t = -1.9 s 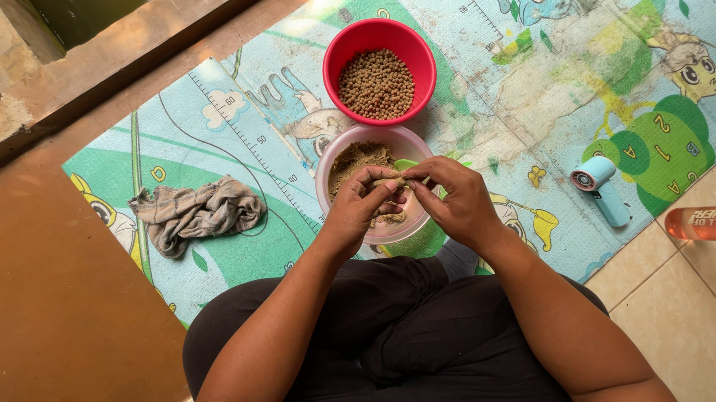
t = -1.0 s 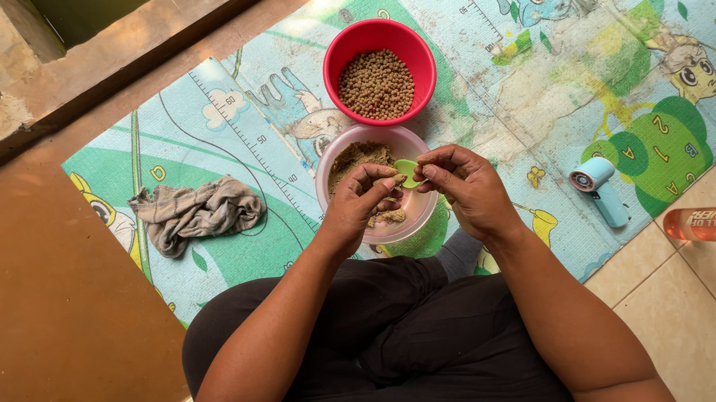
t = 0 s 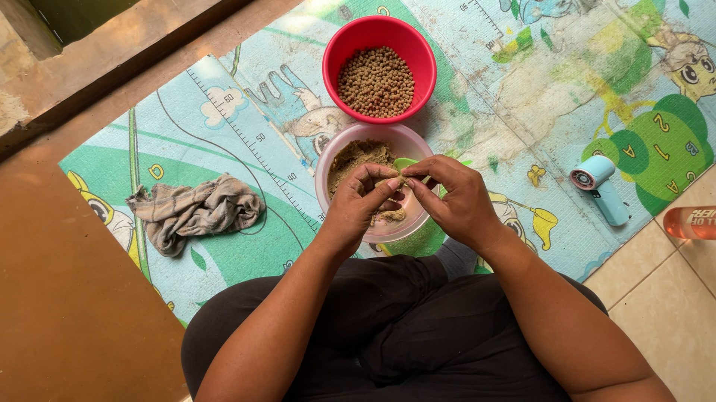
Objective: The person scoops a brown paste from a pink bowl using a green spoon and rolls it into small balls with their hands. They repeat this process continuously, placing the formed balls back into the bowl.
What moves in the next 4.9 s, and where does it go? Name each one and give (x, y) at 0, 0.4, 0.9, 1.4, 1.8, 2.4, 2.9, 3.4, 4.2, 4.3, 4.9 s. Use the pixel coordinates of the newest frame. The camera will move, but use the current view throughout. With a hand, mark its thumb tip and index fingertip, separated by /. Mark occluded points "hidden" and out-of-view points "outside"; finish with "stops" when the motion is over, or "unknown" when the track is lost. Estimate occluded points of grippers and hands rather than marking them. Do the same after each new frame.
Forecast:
right hand: (411, 184)/(408, 170) (411, 187)/(407, 168) (428, 169)/(416, 165) (435, 161)/(426, 156) (412, 183)/(406, 168) (417, 178)/(412, 167) (435, 163)/(424, 163) (430, 167)/(425, 142) (418, 181)/(413, 170) (421, 177)/(415, 166) (438, 160)/(426, 151)

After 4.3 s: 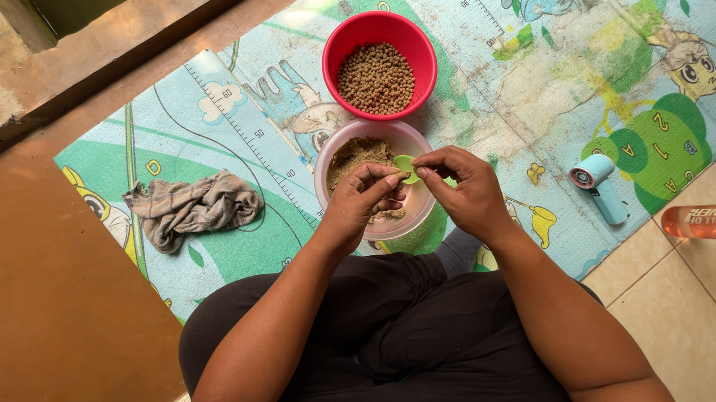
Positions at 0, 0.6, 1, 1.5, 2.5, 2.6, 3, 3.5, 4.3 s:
right hand: (420, 174)/(414, 163) (437, 157)/(425, 148) (412, 181)/(408, 166) (412, 182)/(409, 168) (436, 162)/(424, 160) (432, 165)/(422, 158) (415, 180)/(417, 167) (421, 167)/(414, 162) (414, 180)/(410, 166)

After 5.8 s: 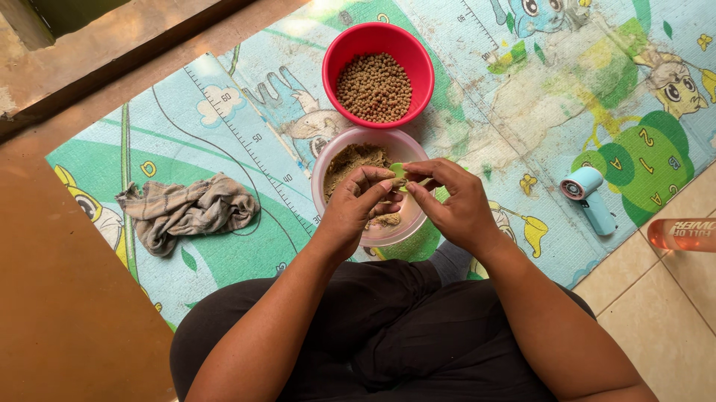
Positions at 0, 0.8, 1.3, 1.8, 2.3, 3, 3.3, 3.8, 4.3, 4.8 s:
right hand: (412, 184)/(408, 169) (417, 179)/(411, 166) (433, 166)/(421, 164) (407, 190)/(404, 176) (410, 189)/(407, 179) (434, 169)/(422, 167) (421, 177)/(414, 151) (407, 190)/(404, 172) (416, 182)/(412, 169) (434, 165)/(424, 159)

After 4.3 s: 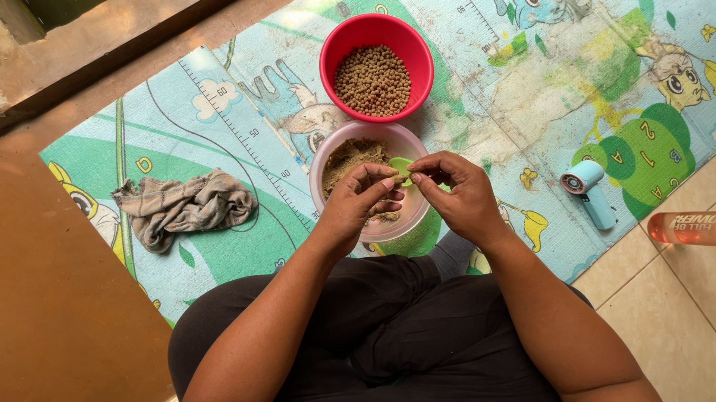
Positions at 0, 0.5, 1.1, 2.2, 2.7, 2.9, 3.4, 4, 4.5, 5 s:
right hand: (415, 178)/(411, 165) (433, 161)/(423, 154) (410, 184)/(409, 172) (429, 163)/(425, 154) (409, 184)/(407, 171) (407, 186)/(404, 167) (419, 176)/(411, 164) (435, 165)/(425, 164) (426, 168)/(421, 145) (408, 186)/(405, 171)

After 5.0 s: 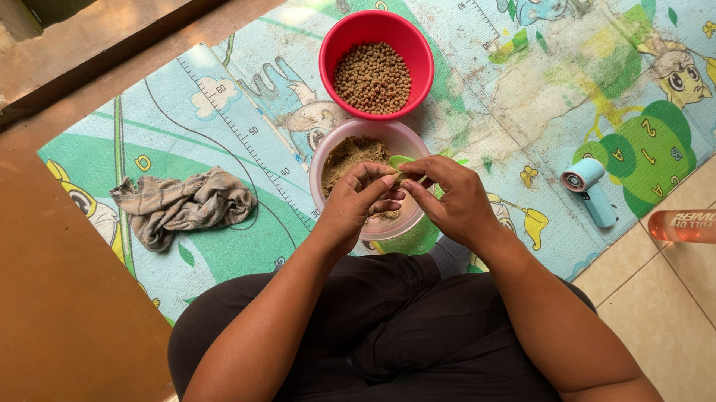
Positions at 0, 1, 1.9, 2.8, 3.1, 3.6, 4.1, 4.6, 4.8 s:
right hand: (408, 185)/(405, 169) (437, 164)/(424, 160) (408, 188)/(402, 165) (428, 169)/(421, 162) (433, 159)/(429, 139) (409, 184)/(406, 172) (412, 181)/(407, 166) (430, 166)/(418, 161) (429, 167)/(432, 135)

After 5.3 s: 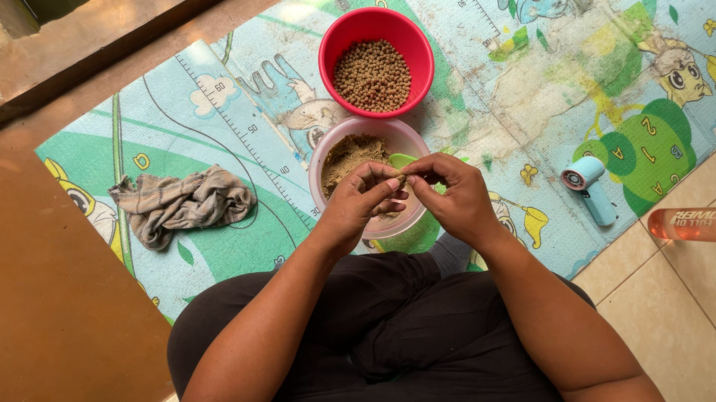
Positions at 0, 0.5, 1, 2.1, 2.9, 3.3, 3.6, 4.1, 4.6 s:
right hand: (412, 180)/(407, 170) (412, 183)/(407, 171) (423, 168)/(419, 164) (408, 190)/(407, 175) (423, 172)/(414, 166) (440, 163)/(425, 165) (442, 159)/(438, 135) (410, 189)/(407, 176) (417, 181)/(412, 169)

